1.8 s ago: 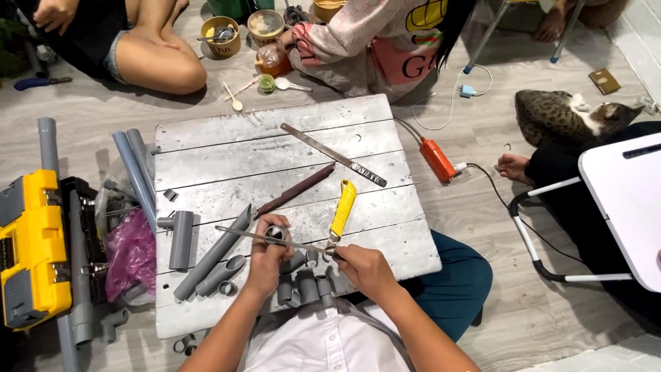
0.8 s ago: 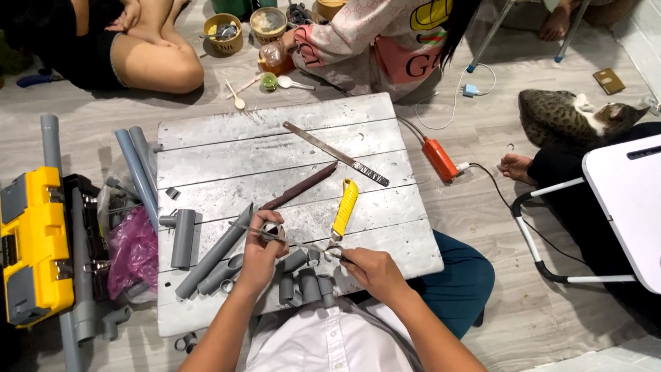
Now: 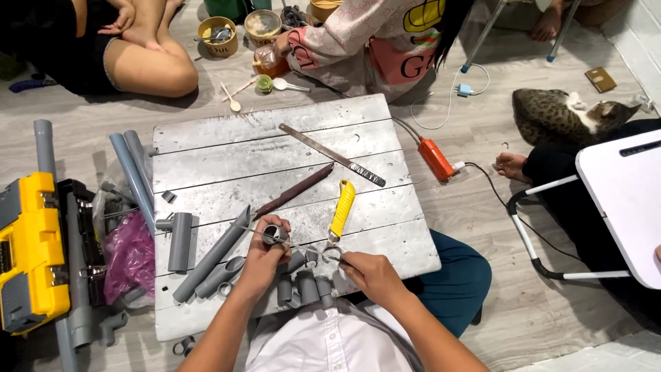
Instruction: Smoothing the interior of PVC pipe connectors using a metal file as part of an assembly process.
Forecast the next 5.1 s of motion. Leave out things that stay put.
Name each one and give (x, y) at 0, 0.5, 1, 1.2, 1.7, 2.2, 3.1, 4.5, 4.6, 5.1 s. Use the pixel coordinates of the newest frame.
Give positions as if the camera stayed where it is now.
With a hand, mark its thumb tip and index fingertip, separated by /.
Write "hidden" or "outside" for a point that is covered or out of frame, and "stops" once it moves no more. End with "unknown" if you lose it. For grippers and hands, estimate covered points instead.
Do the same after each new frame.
short grey PVC pipe connector: (272, 235) (271, 234) (271, 237) (277, 241) (277, 242) (282, 241) (268, 242) (255, 236) (262, 238) (248, 237)
thin metal file: (294, 245) (287, 242) (285, 244) (285, 246) (279, 245) (278, 239) (277, 246) (284, 247) stops
left hand: (286, 248)/(279, 227) (283, 248)/(279, 225) (282, 253)/(278, 226) (290, 256)/(285, 232) (286, 254)/(286, 233) (293, 253)/(292, 236) (285, 248)/(282, 236) (273, 238)/(266, 231) (280, 244)/(275, 236) (268, 239)/(261, 229)

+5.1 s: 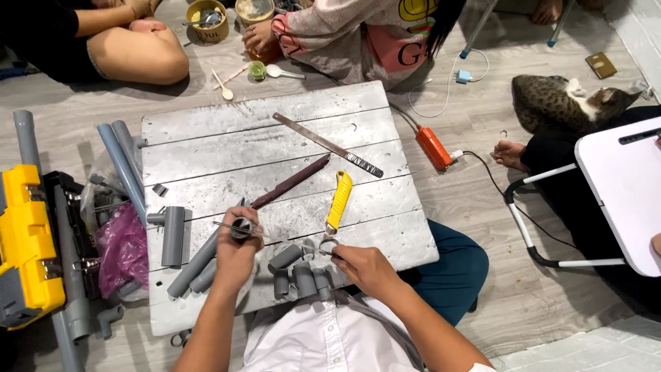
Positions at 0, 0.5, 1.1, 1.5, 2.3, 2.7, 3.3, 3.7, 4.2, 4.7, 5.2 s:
short grey PVC pipe connector: (241, 228) (258, 231) (256, 234) (238, 227) (241, 228) (257, 230) (265, 234) (243, 233) (253, 230) stops
left hand: (262, 230)/(254, 220) (275, 236)/(269, 227) (273, 238)/(267, 231) (259, 228)/(250, 220) (263, 229)/(254, 222) (274, 236)/(268, 226) (282, 237)/(275, 229) (264, 231)/(254, 225) (272, 231)/(264, 224) (280, 237)/(274, 230) (276, 236)/(271, 226)

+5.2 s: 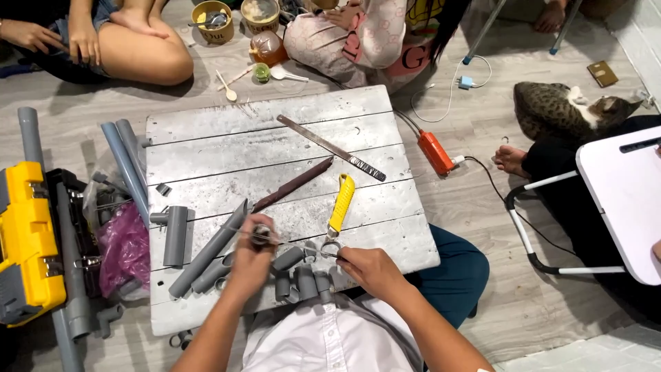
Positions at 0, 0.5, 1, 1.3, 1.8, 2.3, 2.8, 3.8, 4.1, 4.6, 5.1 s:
short grey PVC pipe connector: (260, 236) (245, 233) (263, 238) (261, 238) (269, 241) (249, 235) (247, 236) (260, 243) stops
thin metal file: (283, 243) (282, 244) (281, 244) (281, 244) (278, 246) (279, 245) (278, 243) (277, 249) (273, 248) (271, 249) (268, 249)
left hand: (279, 239)/(274, 229) (263, 234)/(258, 228) (278, 243)/(275, 233) (276, 240)/(272, 232) (288, 244)/(282, 237) (269, 235)/(261, 228) (267, 236)/(262, 229) (276, 245)/(272, 238) (280, 249)/(275, 237) (278, 249)/(271, 236) (282, 253)/(271, 239)

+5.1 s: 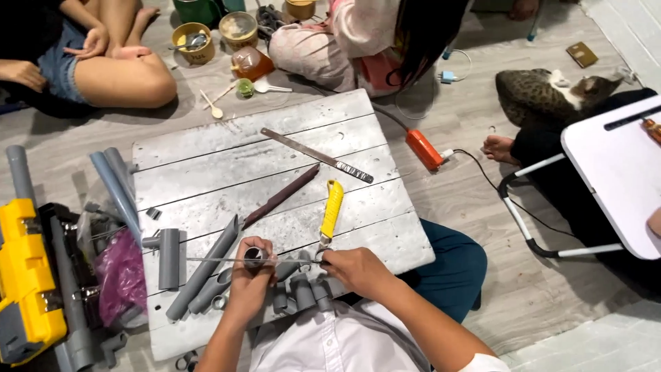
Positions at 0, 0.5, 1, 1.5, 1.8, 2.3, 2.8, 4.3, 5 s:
short grey PVC pipe connector: (254, 258) (229, 259) (230, 253) (239, 255) (232, 256) (238, 254) (240, 256) (243, 260) (249, 256)
thin metal file: (260, 260) (262, 263) (267, 256) (269, 259) (270, 259) stops
left hand: (275, 263)/(263, 250) (252, 258)/(240, 248) (251, 254)/(238, 244) (259, 256)/(247, 247) (254, 259)/(240, 247) (259, 255)/(247, 247) (259, 253)/(248, 247) (257, 255)/(248, 251) (268, 256)/(259, 249)

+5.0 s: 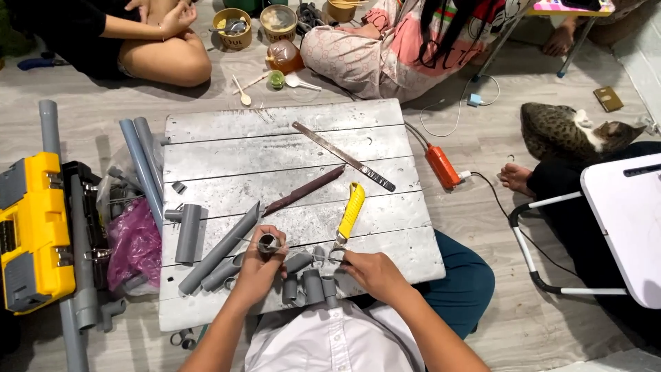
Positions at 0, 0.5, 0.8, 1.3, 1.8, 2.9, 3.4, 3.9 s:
short grey PVC pipe connector: (268, 244) (271, 239) (273, 240) (273, 240) (275, 241) (266, 239) (257, 235) (282, 240)
left hand: (285, 247)/(278, 238) (290, 246)/(284, 232) (290, 253)/(284, 233) (289, 249)/(282, 235) (282, 257)/(285, 237) (282, 251)/(277, 234) (275, 244)/(271, 232) (297, 247)/(292, 236)

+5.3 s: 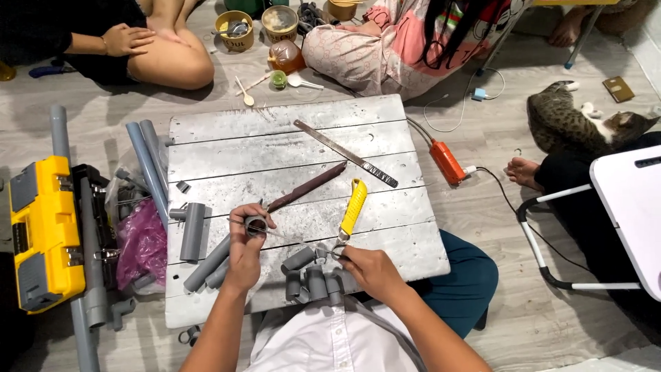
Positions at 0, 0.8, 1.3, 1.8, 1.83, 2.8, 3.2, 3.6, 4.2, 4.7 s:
short grey PVC pipe connector: (256, 226) (286, 237) (274, 231) (293, 233) (289, 233) (285, 233) (289, 229) (291, 237) (284, 233) (283, 231)
thin metal file: (287, 239) (281, 239) (283, 238) (288, 234) (289, 237) (297, 238) (304, 237) (302, 242) (291, 233) (300, 236)
left hand: (264, 231)/(257, 216) (294, 240)/(273, 216) (285, 239)/(258, 213) (300, 244)/(279, 210) (295, 244)/(274, 209) (295, 242)/(266, 211) (300, 243)/(272, 205) (302, 245)/(275, 212) (295, 239)/(266, 211) (293, 236)/(272, 213)
right hand: (340, 257)/(345, 262) (336, 256)/(339, 260) (337, 260)/(341, 261) (335, 262)/(337, 257) (336, 262)/(338, 258) (336, 263)/(336, 258) (338, 262)/(335, 256) (332, 264)/(334, 261) stops

